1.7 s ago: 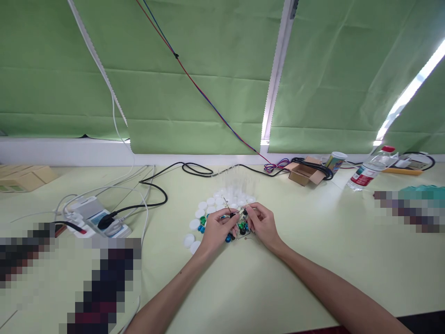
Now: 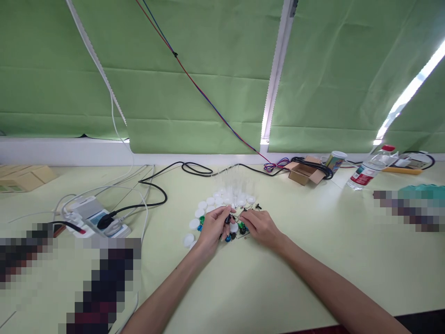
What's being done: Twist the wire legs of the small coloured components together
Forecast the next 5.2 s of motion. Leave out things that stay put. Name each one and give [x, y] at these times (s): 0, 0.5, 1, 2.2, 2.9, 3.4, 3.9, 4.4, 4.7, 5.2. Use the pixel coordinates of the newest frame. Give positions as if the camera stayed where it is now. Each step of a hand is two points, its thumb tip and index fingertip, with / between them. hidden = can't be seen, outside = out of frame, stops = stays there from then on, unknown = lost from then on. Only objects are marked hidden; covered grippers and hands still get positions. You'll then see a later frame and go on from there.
small black component with wire legs: [228, 219] [227, 221] [228, 220] [226, 214] [230, 212] [229, 210] [224, 206] stops
left hand: [233, 206]/[235, 213] [234, 207]/[234, 217] [234, 206]/[234, 217] [228, 202]/[229, 210] [236, 214]/[234, 207] [234, 211]/[231, 208] [231, 207]/[220, 197] [232, 207]/[230, 206] stops
right hand: [243, 218]/[241, 223] [244, 220]/[242, 225] [243, 219]/[244, 226] [247, 209]/[244, 213] [239, 219]/[238, 222] [244, 210]/[240, 212] [242, 217]/[231, 215] [248, 223]/[229, 222] stops

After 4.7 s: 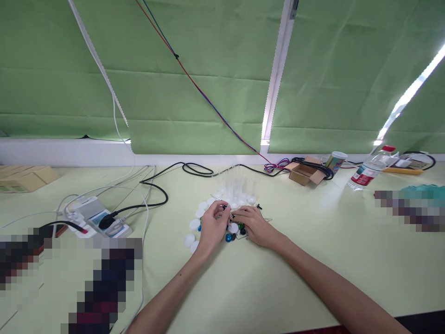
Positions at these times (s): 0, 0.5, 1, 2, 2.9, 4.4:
small black component with wire legs: [225, 208] [224, 207] [224, 208] [224, 208] [224, 209] [231, 215]
right hand: [248, 223]/[230, 222] [246, 222]/[231, 221] [243, 220]/[233, 221] [239, 224]/[237, 223] stops

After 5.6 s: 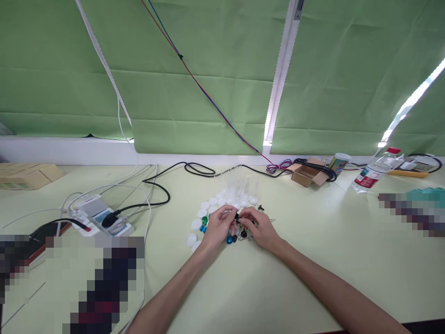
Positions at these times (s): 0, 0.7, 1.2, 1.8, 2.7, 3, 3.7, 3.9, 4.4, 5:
right hand: [242, 219]/[240, 219] [246, 212]/[244, 212] [246, 213]/[243, 211] [245, 213]/[244, 211] [244, 213]/[246, 222] [244, 213]/[246, 224] [243, 218]/[240, 210] stops

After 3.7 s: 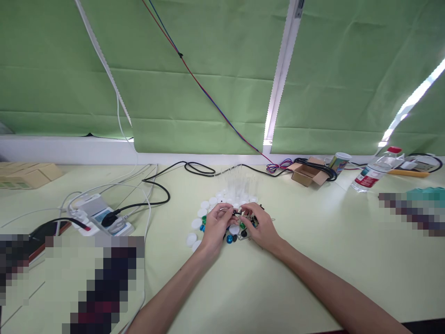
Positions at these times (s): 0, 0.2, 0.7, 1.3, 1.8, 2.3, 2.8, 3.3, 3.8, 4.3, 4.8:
left hand: [236, 207]/[233, 208] [237, 208]/[233, 208] [239, 210]/[236, 210] [237, 208]/[234, 208] [238, 209]/[235, 209] [239, 210]/[236, 209] [237, 209]/[235, 209] [240, 210]/[239, 207] [223, 198]/[233, 213] [223, 201]/[228, 213] [230, 207]/[231, 213]
right hand: [244, 217]/[240, 209] [243, 217]/[240, 209] [245, 214]/[240, 210] [242, 218]/[239, 212] [243, 216]/[239, 215] [244, 212]/[245, 225] [240, 219]/[238, 214] [247, 213]/[244, 211] stops

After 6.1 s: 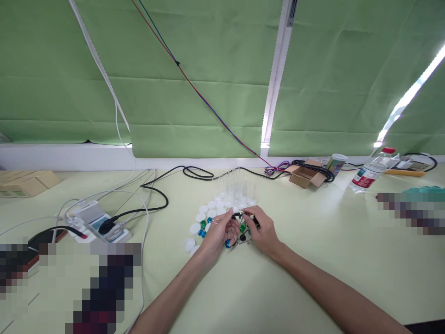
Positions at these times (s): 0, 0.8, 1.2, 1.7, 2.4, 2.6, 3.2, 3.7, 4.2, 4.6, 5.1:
left hand: [235, 208]/[238, 225] [236, 212]/[238, 231] stops
right hand: [247, 217]/[242, 213] [247, 217]/[242, 214] [246, 218]/[240, 212] [245, 218]/[240, 213] [248, 215]/[251, 229] [248, 215]/[247, 228] [246, 219]/[241, 211] [246, 218]/[242, 214] [247, 217]/[246, 224] [250, 216]/[251, 230] [251, 216]/[247, 224]

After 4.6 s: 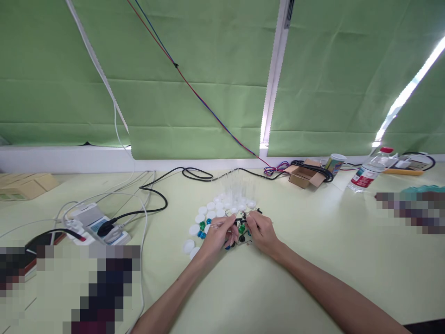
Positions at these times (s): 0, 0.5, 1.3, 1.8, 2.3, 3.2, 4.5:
right hand: [249, 216]/[250, 230] [250, 216]/[246, 225] [246, 219]/[241, 215] [247, 218]/[247, 227] [250, 217]/[252, 232] [246, 220]/[240, 215] [248, 217]/[250, 231]

